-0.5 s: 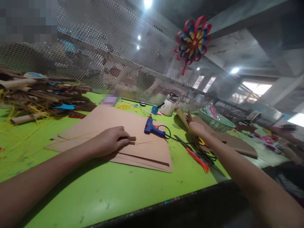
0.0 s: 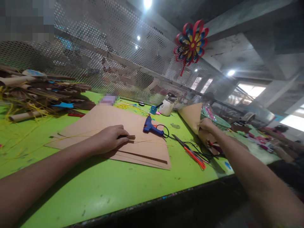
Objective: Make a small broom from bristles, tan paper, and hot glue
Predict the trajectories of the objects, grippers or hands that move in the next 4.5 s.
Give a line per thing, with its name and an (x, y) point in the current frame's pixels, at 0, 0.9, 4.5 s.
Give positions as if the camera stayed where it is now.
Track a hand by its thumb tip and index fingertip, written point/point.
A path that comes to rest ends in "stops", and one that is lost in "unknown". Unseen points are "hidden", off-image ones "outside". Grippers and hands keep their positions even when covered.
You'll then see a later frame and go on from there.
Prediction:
tan paper sheet: (123, 127) (123, 127) (110, 127)
small brown bristle broom: (121, 137) (120, 138) outside
folded brown paper: (209, 130) (210, 134) (205, 136)
right hand: (197, 125)/(198, 123) (182, 125)/(180, 127) (151, 150)/(143, 137)

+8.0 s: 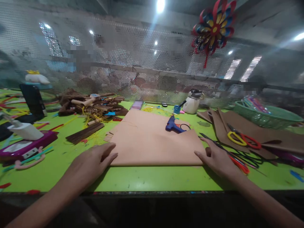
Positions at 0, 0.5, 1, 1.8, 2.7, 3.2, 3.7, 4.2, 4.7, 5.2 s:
tan paper sheet: (156, 148) (154, 149) (153, 157) (157, 157) (155, 156) (156, 154) (156, 155) (156, 154) stops
left hand: (116, 152)/(114, 147) (115, 154)/(114, 151) (109, 162)/(110, 156) (113, 156)/(113, 151) unknown
right hand: (197, 150)/(200, 140) (199, 152)/(201, 141) (205, 161)/(201, 152) (200, 161)/(199, 160) (202, 154)/(198, 156) (203, 155)/(198, 156) (201, 157)/(199, 156) (201, 156)/(199, 157) (202, 156)/(201, 157) (154, 202)/(146, 173)

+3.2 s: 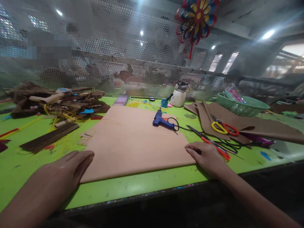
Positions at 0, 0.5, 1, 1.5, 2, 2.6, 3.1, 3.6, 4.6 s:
left hand: (89, 159)/(92, 156) (87, 164)/(88, 164) (94, 172)/(124, 165) (94, 192)/(128, 169) (100, 194)/(124, 171) (126, 200)/(129, 174) (120, 199)/(127, 176) (124, 197)/(127, 176) (105, 222)/(96, 179)
right hand: (189, 149)/(184, 150) (187, 151)/(185, 150) (187, 150)/(185, 150) (188, 150)/(187, 150) (135, 213)/(126, 180) (130, 220)/(127, 173) (155, 218)/(147, 169) (194, 188)/(192, 161) (197, 195)/(194, 167)

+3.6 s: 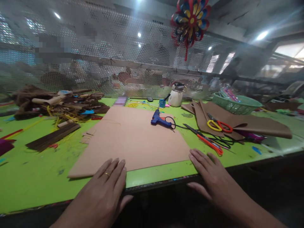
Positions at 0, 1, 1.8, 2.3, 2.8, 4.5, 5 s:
tan paper sheet: (135, 148) (144, 150) (139, 136) (145, 124) (145, 134) (147, 136) (138, 135)
left hand: (125, 189)/(128, 170) (108, 210)/(99, 174) (68, 149)/(88, 146) (84, 91)/(82, 96) (102, 114)/(100, 119) (103, 124)/(108, 122) (100, 118)/(103, 114)
right hand: (190, 181)/(188, 156) (193, 187)/(190, 161) (190, 148)/(185, 150) (199, 100)/(198, 105) (183, 112)/(182, 115) (185, 114)/(181, 115) (180, 118)/(180, 121)

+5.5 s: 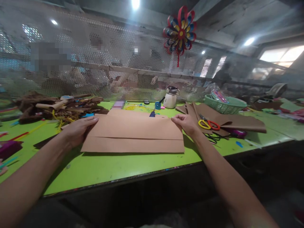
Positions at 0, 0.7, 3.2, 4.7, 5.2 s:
tan paper sheet: (136, 133) (141, 136) (140, 156) stops
orange utility knife: (202, 141) (202, 141) (202, 141) (213, 160) (219, 166)
left hand: (101, 121)/(104, 117) (103, 126)/(106, 121) (163, 163)/(167, 153) (164, 161)/(170, 155) (164, 160)/(170, 154)
right hand: (172, 119)/(174, 122) (169, 120)/(171, 122) outside (215, 167)/(205, 160) (222, 173)/(211, 165)

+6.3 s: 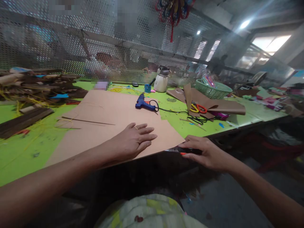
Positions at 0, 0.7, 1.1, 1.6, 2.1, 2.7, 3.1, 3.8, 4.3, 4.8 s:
tan paper sheet: (126, 141) (126, 141) (126, 141) (134, 141) (135, 145) stops
orange utility knife: (184, 151) (169, 159) (153, 165) (169, 158) (167, 161) (142, 172) (107, 188) (178, 121) (177, 108) (181, 112)
left hand: (151, 143)/(157, 138) (151, 144)/(157, 139) (151, 143)/(157, 139) (163, 141)/(165, 141) (127, 143)/(139, 141) (128, 144)/(139, 142) (127, 145)/(138, 143) (127, 152)/(135, 141) (128, 154)/(130, 138) (123, 131)/(125, 129)
right hand: (185, 156)/(177, 148) (171, 167)/(164, 157) (156, 171)/(149, 162) (172, 165)/(165, 158) (169, 167)/(163, 161) (147, 178)/(140, 171) (118, 193)/(111, 187) (180, 129)/(175, 120) (175, 105)/(176, 104) (168, 142)/(167, 129)

